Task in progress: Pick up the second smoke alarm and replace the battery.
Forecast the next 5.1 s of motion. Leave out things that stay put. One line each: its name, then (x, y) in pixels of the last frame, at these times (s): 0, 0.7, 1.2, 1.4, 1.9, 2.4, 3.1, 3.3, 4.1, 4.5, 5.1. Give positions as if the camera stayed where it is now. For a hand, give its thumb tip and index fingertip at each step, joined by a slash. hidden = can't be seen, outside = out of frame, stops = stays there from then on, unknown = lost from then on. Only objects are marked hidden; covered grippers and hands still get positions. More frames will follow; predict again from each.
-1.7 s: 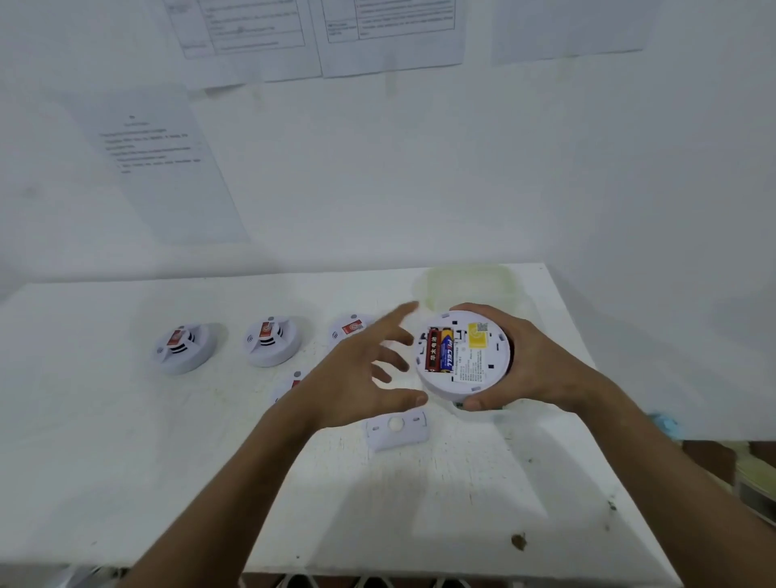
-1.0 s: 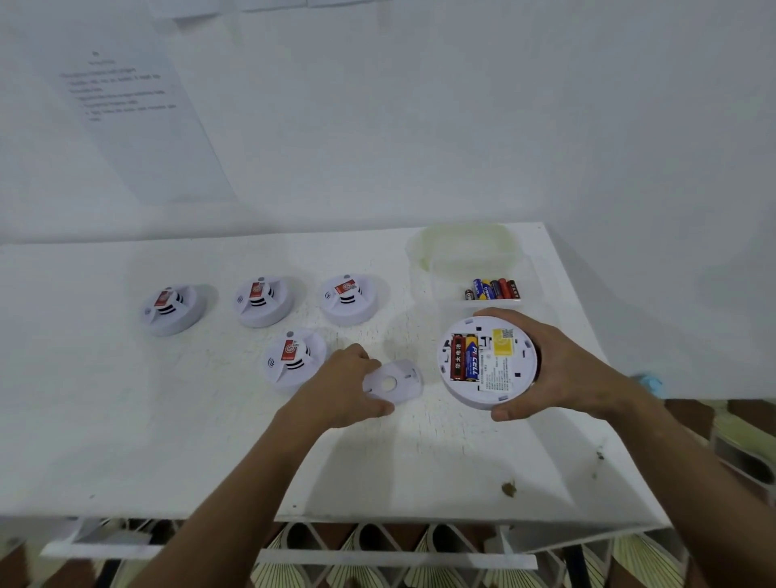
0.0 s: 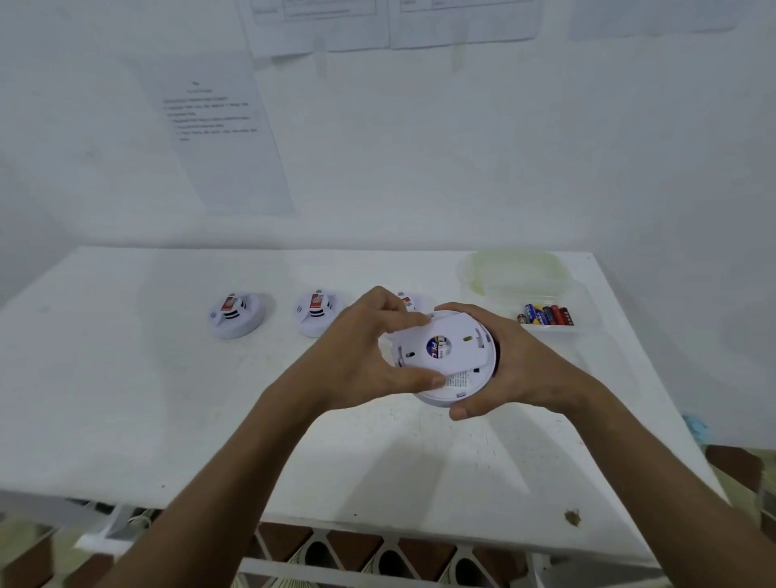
white round smoke alarm: (453, 359) (401, 365) (377, 378) (384, 357) (362, 363) (362, 367) (300, 369) (282, 365) (237, 355) (231, 350) (230, 354)
white mounting plate: (439, 347) (388, 359) (365, 370) (375, 350) (365, 363) hidden hidden hidden hidden hidden hidden
left hand: (443, 380)/(435, 314) (389, 389)/(397, 329) (351, 397)/(374, 342) (348, 381)/(352, 303) (342, 400)/(348, 321) (352, 423)/(341, 326) (288, 419)/(287, 329) (265, 413)/(272, 323) (221, 400)/(226, 315) (217, 397)/(222, 310) (215, 393)/(218, 316)
right hand: (453, 415)/(431, 319) (405, 418)/(382, 327) (388, 428)/(357, 339) (393, 409)/(368, 323) (374, 418)/(355, 314) (369, 423)/(359, 317) (308, 428)/(296, 319) (290, 425)/(282, 315) (238, 413)/(243, 306) (233, 404)/(233, 306) (231, 406)/(235, 308)

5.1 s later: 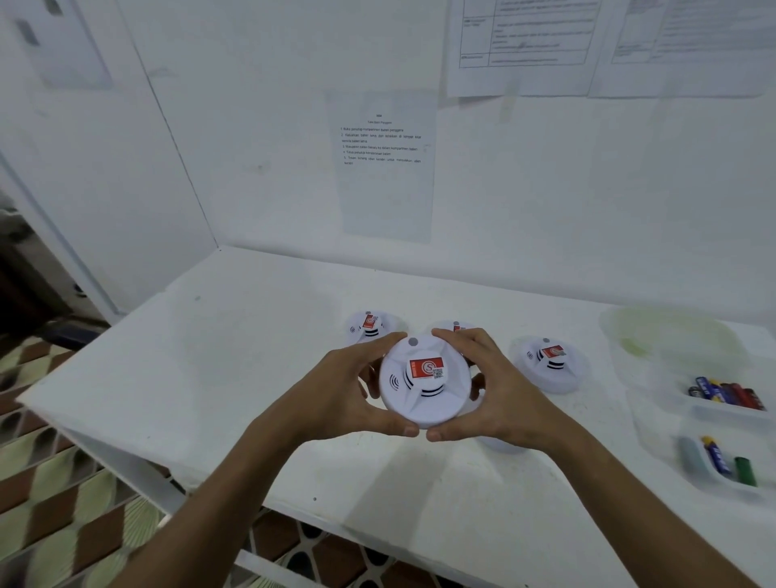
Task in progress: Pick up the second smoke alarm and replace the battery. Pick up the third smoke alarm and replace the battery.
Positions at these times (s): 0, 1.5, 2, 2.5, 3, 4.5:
white round smoke alarm: (426, 379) (414, 376) (402, 371) (394, 387) stops
white round smoke alarm: (371, 327) (371, 327) (371, 327) (371, 327) (371, 327) (507, 320)
left hand: (417, 420)/(417, 339) (408, 414)/(410, 341) (396, 404)/(399, 344) (388, 418)/(387, 376) (355, 372)/(360, 334) (496, 344)/(489, 270)
right hand: (425, 435)/(428, 333) (414, 421)/(425, 338) (401, 413)/(413, 341) (385, 425)/(399, 379) (384, 374)/(399, 325) (506, 362)/(497, 274)

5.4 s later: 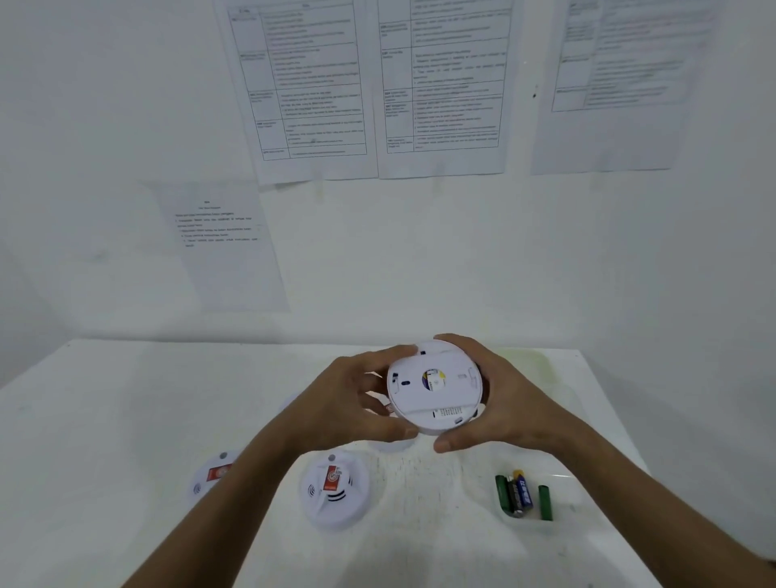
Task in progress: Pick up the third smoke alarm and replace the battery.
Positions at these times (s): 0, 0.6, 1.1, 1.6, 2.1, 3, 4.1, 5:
white round smoke alarm: (435, 387) (471, 423) (508, 436) (534, 446) (550, 492) (541, 485) (529, 488) (523, 484)
white mounting plate: (434, 381) (464, 412) (495, 426) (445, 412) (441, 525) (441, 534) stops
blue and yellow battery: hidden hidden hidden (501, 439) (517, 486) (505, 478) (493, 486) (490, 480)
blue and yellow battery: hidden hidden hidden (514, 441) (531, 487) (518, 480) (507, 490) (503, 482)
left hand: (414, 429)/(419, 350) (450, 445)/(444, 392) (494, 467)/(481, 402) (455, 456)/(428, 420) (442, 566)/(422, 532) (515, 509)/(510, 453) (504, 510)/(503, 454) (503, 511)/(509, 442)
right hand: (441, 449)/(428, 347) (471, 480)/(464, 387) (502, 490)/(500, 399) (525, 508)/(524, 409) (550, 564)/(538, 452) (532, 550)/(526, 438) (528, 548)/(512, 447) (524, 540)/(508, 442)

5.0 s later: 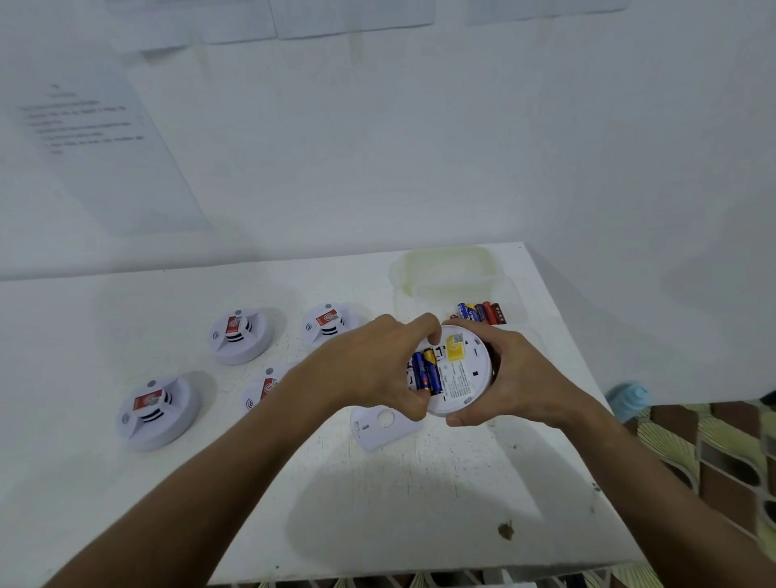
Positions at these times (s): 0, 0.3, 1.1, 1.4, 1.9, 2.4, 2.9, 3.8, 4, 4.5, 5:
white round smoke alarm: (450, 370) (458, 369) (450, 370) (460, 371) (509, 357) (584, 331) (575, 348) (556, 347) (552, 348) (560, 335) (573, 341)
blue and yellow battery: (420, 371) (427, 374) (422, 371) (428, 374) (475, 358) (495, 309) (470, 368) hidden hidden (473, 381) (473, 381)
blue and yellow battery: (433, 371) (440, 371) (436, 371) (441, 372) (491, 356) (575, 328) (566, 347) (543, 346) (537, 345) (537, 318) (486, 377)
left hand: (432, 397)/(439, 333) (439, 387)/(445, 333) (434, 396)/(445, 323) (440, 399)/(454, 326) (489, 377)/(479, 341) (477, 302)/(486, 305) (462, 343)/(465, 345) (532, 356)/(537, 326) (530, 361)/(525, 328) (532, 307)/(519, 294) (487, 361)/(479, 350)
right hand: (451, 419)/(438, 334) (458, 419)/(443, 336) (454, 419)/(441, 334) (457, 418)/(445, 335) (508, 409)/(495, 323) (578, 382)/(579, 301) (575, 402)/(569, 319) (550, 402)/(549, 315) (545, 403)/(543, 315) (552, 384)/(555, 304) (568, 393)/(570, 312)

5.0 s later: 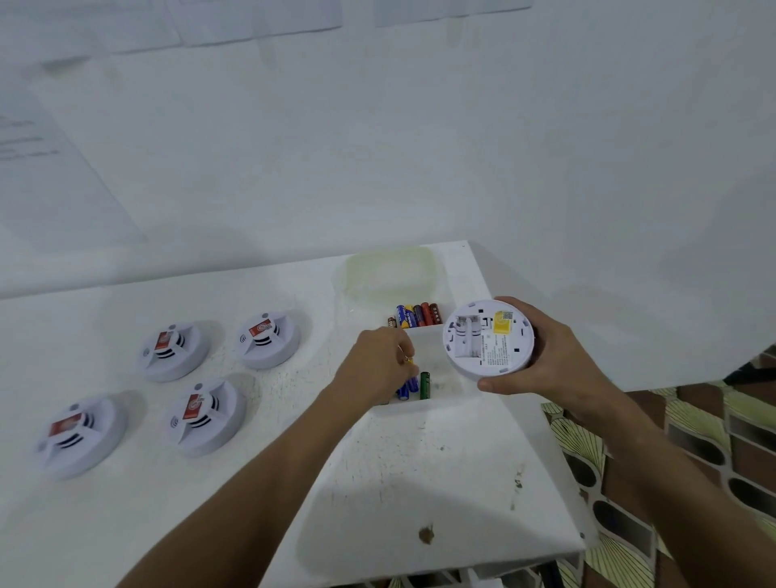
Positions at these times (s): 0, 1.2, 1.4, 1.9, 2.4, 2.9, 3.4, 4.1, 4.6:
white round smoke alarm: (487, 339) (474, 340) (475, 339) (456, 329) (460, 325) (454, 326) (472, 325) (475, 335) (466, 329)
black and silver battery: (393, 323) (393, 323) (392, 321) (419, 303) (427, 322) (425, 322) (446, 321) (449, 332) (438, 326)
blue and yellow battery: (401, 315) (401, 315) (401, 315) (401, 315) (401, 315) (401, 315) (401, 315) (406, 314) (405, 275)
left hand: (416, 363)/(409, 352) (399, 324)/(388, 316) (405, 314)/(391, 311) (417, 296)/(415, 286) (428, 340)/(429, 335) (433, 341)/(408, 278) (394, 291)/(390, 285) (401, 318)/(401, 316) (391, 271)/(403, 255)
right hand: (483, 392)/(486, 310) (471, 391)/(472, 312) (471, 389)/(472, 310) (451, 381)/(451, 303) (447, 380)/(449, 297) (450, 377)/(451, 299) (466, 376)/(471, 296) (469, 385)/(472, 305) (459, 383)/(463, 301)

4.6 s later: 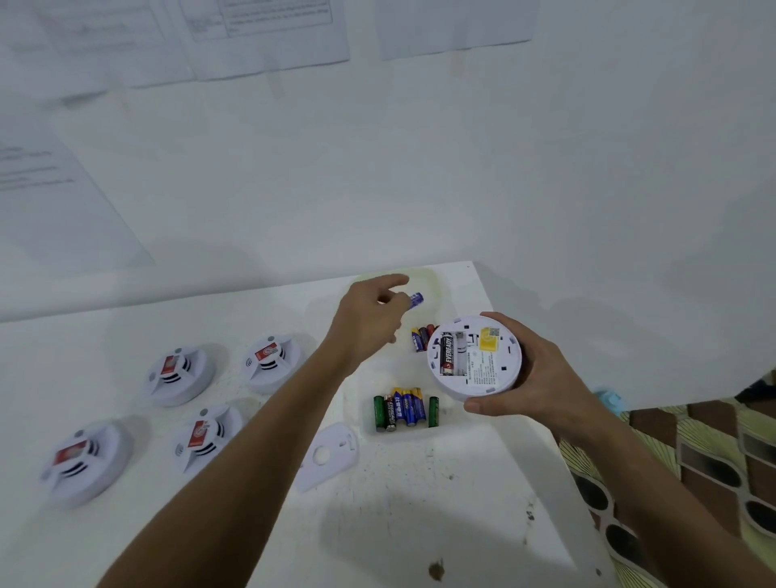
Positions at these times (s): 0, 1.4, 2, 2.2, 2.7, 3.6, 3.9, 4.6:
white round smoke alarm: (474, 356) (339, 388) (377, 400) (370, 399) (318, 406) (282, 404) (284, 407) (275, 415)
white mounting plate: (325, 456) (325, 456) (321, 455) (310, 455) (298, 396) (280, 395) (282, 400) (279, 407)
black and silver battery: (446, 354) (309, 395) (349, 408) (341, 406) hidden hidden hidden hidden
blue and yellow battery: (412, 301) (319, 393) (358, 406) (350, 405) hidden hidden hidden hidden
left hand: (398, 297)/(410, 281) (317, 440)/(293, 346) (323, 485)/(304, 452) (313, 487)/(289, 470) (296, 441)/(281, 378) (277, 426)/(267, 360) (263, 441)/(269, 372) (250, 472)/(248, 383)
right hand: (468, 412)/(471, 328) (348, 449)/(332, 353) (387, 471)/(368, 368) (381, 470)/(361, 366) (324, 475)/(302, 366) (293, 463)/(270, 368) (298, 469)/(268, 372) (281, 484)/(259, 360)

